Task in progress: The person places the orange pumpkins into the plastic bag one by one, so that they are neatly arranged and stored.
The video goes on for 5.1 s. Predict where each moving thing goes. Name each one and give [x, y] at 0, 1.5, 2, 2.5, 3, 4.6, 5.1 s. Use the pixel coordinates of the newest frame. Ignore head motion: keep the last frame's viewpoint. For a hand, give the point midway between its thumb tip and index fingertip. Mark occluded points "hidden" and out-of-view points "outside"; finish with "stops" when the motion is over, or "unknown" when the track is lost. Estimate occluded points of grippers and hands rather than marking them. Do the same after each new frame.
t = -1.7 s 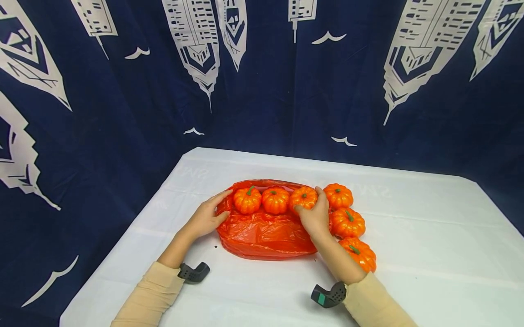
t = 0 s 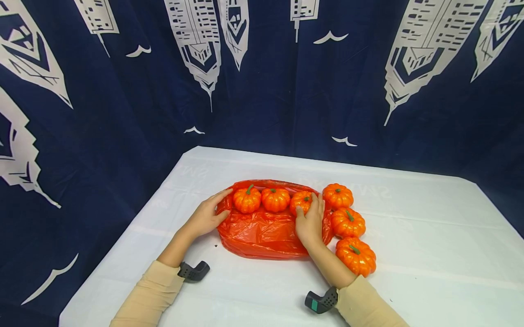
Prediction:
right hand: [311, 200] [340, 186] [342, 181] [349, 173] [349, 183] [348, 189] [350, 184]

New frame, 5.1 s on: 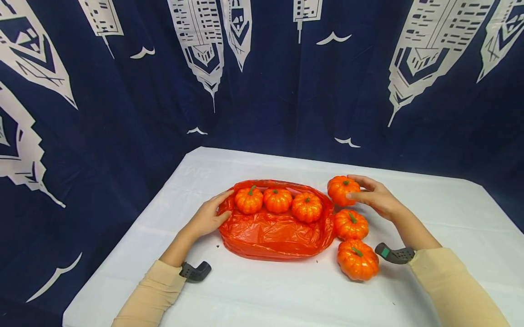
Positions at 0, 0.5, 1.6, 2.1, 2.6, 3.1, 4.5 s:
small orange pumpkin: [343, 191] [341, 190] [318, 197] [301, 204] [281, 210] [269, 215] [243, 226]
right hand: [352, 185] [350, 185] [326, 192] [308, 196] [289, 204] [277, 208] [258, 219]

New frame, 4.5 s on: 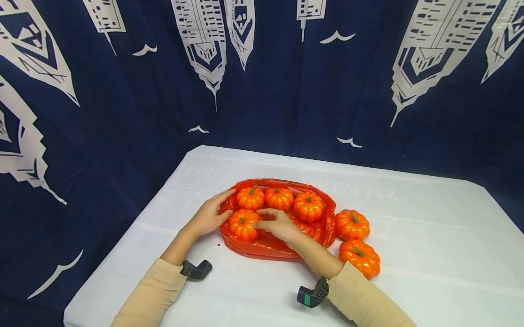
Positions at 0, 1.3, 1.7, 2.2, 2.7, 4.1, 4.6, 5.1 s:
small orange pumpkin: [352, 225] [352, 225] [352, 225] [352, 225] [352, 225] [358, 223] [355, 215] [336, 212]
right hand: [260, 218] [297, 210] [330, 208] [363, 204] [368, 211] [364, 216] [360, 207] [342, 204]

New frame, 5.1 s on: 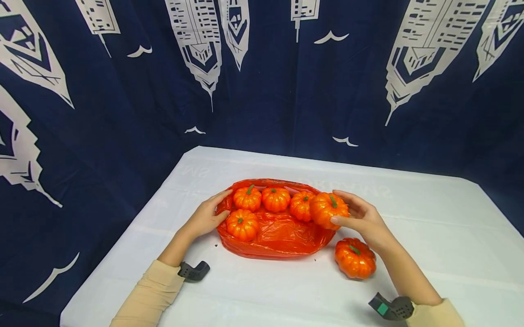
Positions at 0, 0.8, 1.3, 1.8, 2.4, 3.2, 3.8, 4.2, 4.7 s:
small orange pumpkin: [329, 211] [296, 214] [281, 218] [276, 223] stops
right hand: [337, 203] [303, 206] [289, 209] [282, 214] [279, 219] [281, 217] [295, 212] [312, 212] [337, 215]

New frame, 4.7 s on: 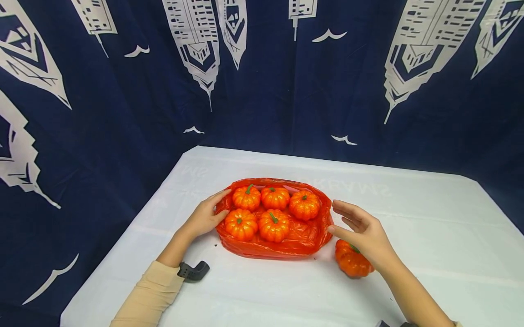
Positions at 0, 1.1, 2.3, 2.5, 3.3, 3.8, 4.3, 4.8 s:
small orange pumpkin: [353, 260] [353, 260] [354, 255] [355, 254] [338, 229] [313, 219] [305, 222] hidden
right hand: [336, 214] [367, 242] [362, 251] [362, 248] [346, 225] [322, 215] [314, 218] unknown

